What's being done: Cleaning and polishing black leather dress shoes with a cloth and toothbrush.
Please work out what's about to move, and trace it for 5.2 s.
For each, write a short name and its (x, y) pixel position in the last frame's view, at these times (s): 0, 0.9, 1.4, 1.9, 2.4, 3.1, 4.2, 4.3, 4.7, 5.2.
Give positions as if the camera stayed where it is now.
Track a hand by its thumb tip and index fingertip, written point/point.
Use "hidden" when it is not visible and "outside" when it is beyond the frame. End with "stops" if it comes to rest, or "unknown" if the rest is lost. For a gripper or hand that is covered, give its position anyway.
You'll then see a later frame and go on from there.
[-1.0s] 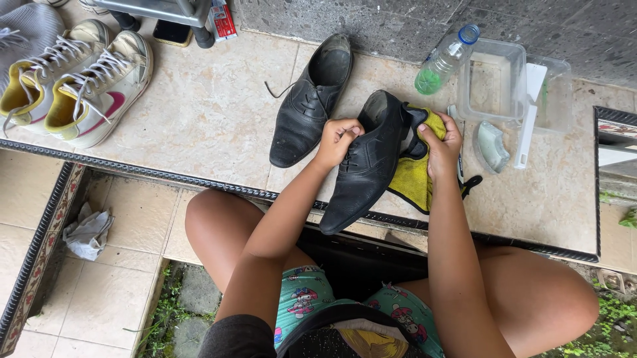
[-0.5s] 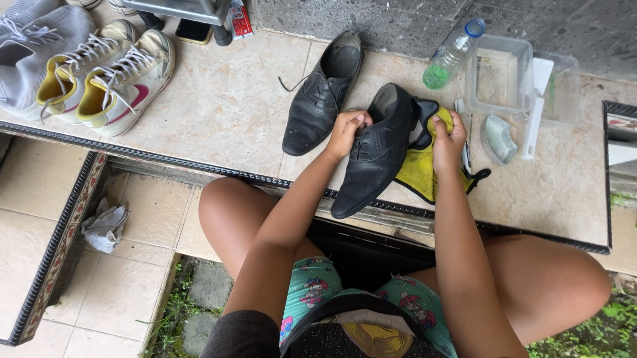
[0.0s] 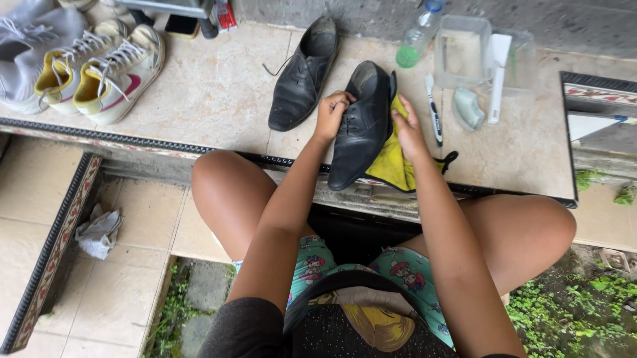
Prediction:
black leather dress shoe: (359, 125) (362, 139) (356, 139) (356, 137) (354, 139) (354, 133) (357, 132) (356, 132) (355, 131) (356, 127)
yellow and grey cloth: (398, 147) (409, 151) (395, 164) (396, 167) (393, 161) stops
right hand: (399, 112)/(403, 96) (434, 126)/(440, 122) (363, 155)/(365, 131) (356, 158)/(372, 134) (360, 136)/(377, 114) (357, 135)/(376, 117) (350, 147)/(375, 126) (348, 139)/(374, 118) (345, 145)/(368, 121) (351, 139)/(368, 116)

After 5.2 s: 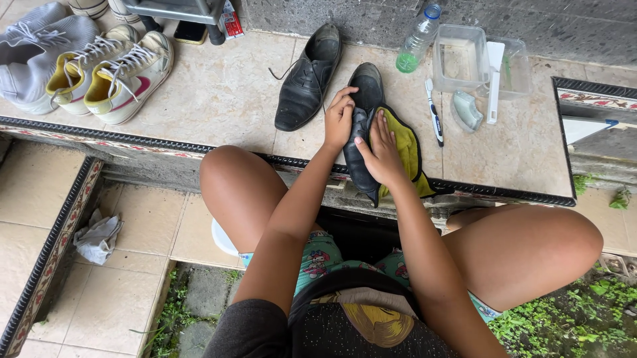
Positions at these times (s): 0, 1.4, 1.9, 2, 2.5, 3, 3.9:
black leather dress shoe: (361, 125) (360, 126) (358, 131) (358, 132) (362, 133) (363, 131) (377, 125)
yellow and grey cloth: (400, 153) (393, 159) (394, 163) (393, 163) (396, 165) (383, 171) (408, 154)
left hand: (351, 103)/(353, 113) (339, 102)/(346, 111) (342, 107)/(348, 116) (341, 107)/(347, 116) (346, 107)/(351, 118) (342, 108)/(347, 118) (423, 146)/(416, 106)
right hand: (357, 137)/(373, 114) (376, 159)/(359, 149) (380, 159)/(367, 142) (372, 168)/(360, 151) (376, 168)/(368, 145) (351, 184)/(346, 182) (447, 130)/(426, 100)

